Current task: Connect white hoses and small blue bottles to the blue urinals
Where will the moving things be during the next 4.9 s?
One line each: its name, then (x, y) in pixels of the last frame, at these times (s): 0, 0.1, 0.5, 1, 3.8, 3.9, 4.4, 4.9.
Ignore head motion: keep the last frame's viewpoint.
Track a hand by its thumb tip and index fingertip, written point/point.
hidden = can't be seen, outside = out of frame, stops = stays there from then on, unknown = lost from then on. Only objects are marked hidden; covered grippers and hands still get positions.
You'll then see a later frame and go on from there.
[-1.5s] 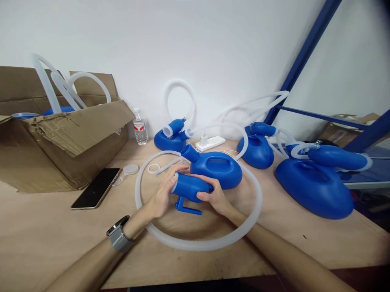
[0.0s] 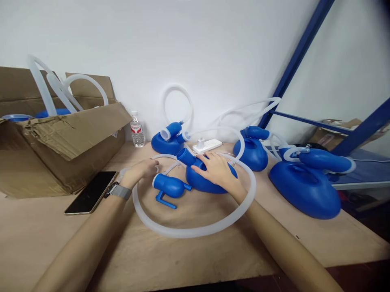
small blue bottle with handle: (171, 187) (171, 187) (171, 187) (171, 187) (171, 187) (171, 187) (169, 189) (174, 167)
translucent white cap with strap: (124, 172) (124, 172) (124, 172) (124, 172) hidden (147, 165) (156, 177) (151, 157)
right hand: (194, 166)/(197, 156) (194, 166)/(197, 156) (191, 169)/(193, 159) (203, 168)/(197, 158) (200, 162)/(197, 158) (199, 161)/(196, 154) (163, 206)/(166, 180) (172, 181)/(172, 154)

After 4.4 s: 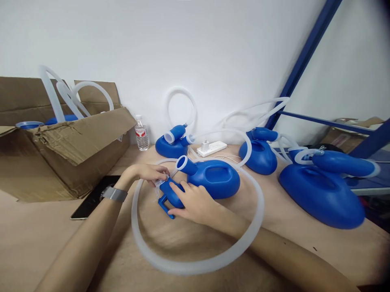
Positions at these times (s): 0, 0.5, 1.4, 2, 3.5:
small blue bottle with handle: (173, 194) (178, 172) (195, 160) (197, 149) (200, 149)
translucent white cap with strap: (160, 182) (154, 162) (175, 159) (178, 149) (181, 150)
left hand: (168, 181)/(171, 179) (162, 155)/(169, 153) (183, 146)/(190, 142) (193, 150)/(190, 148) (194, 152)/(197, 153)
right hand: (168, 212)/(170, 185) (176, 187)/(176, 158) (200, 166)/(196, 149) (203, 148)/(200, 141) (199, 160)/(196, 144)

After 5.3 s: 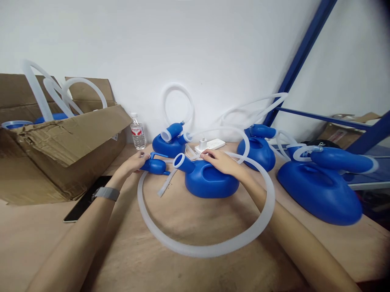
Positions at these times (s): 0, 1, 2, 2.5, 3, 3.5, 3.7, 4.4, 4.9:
small blue bottle with handle: (155, 166) (142, 180) stops
long white hose: (201, 251) (206, 252) (193, 266) (202, 276) (216, 275) (235, 278) (216, 274) (224, 267) (226, 261)
left hand: (152, 151)/(150, 153) (183, 168)/(185, 166) (174, 157)/(178, 141) (172, 160)/(176, 139) (180, 158)/(182, 152) (178, 167)/(183, 150) (178, 167)/(186, 151) (181, 170)/(183, 153) (181, 173)/(185, 158)

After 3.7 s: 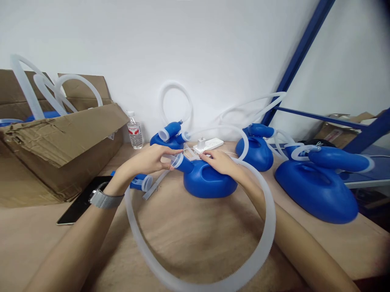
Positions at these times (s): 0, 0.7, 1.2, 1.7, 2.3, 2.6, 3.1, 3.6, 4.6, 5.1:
long white hose: (216, 287) (217, 282) (219, 280) (222, 266) (219, 264) (219, 264) (216, 264) (217, 278) (225, 275) (228, 272)
left hand: (176, 167)/(184, 151) (179, 170)/(181, 152) (179, 173)/(184, 157) (175, 171)/(185, 155) (194, 157)/(189, 161) (189, 157)/(185, 162) (191, 160)/(183, 163) (188, 160)/(182, 161) (174, 169)/(179, 153) (175, 173)/(178, 156)
right hand: (199, 153)/(200, 158) (200, 153)/(202, 159) (201, 152)/(203, 162) (200, 149)/(195, 160) (193, 162)/(197, 164) stops

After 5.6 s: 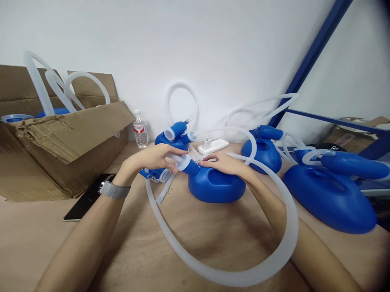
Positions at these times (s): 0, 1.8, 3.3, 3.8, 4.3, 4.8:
small blue bottle with handle: (154, 173) (154, 173) (162, 165) (159, 171) (156, 167) (147, 170)
long white hose: (239, 278) hidden (218, 255) (218, 255) (218, 255) (221, 243)
translucent white cap with strap: (165, 175) hidden hidden hidden (171, 153) (160, 159)
right hand: (198, 163)/(201, 164) (197, 161)/(202, 163) (200, 158)/(204, 161) (201, 157)/(203, 157) (187, 173)/(181, 171) (220, 153)/(218, 151)

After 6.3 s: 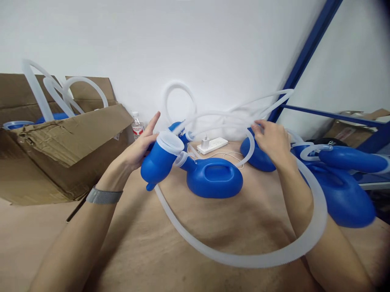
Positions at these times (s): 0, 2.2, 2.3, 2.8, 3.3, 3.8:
small blue bottle with handle: (159, 161) hidden (182, 130) (177, 142) (185, 145) (186, 140)
long white hose: (253, 261) (207, 278) (207, 281) (215, 285) (198, 276) (174, 269)
translucent white cap with strap: (171, 142) hidden (158, 124) (150, 135) (153, 139) (158, 137)
right hand: (254, 125)/(254, 122) (215, 135)/(210, 129) (215, 136)/(210, 130) (211, 146)/(214, 144) (217, 145)/(219, 148) (213, 142)/(209, 137)

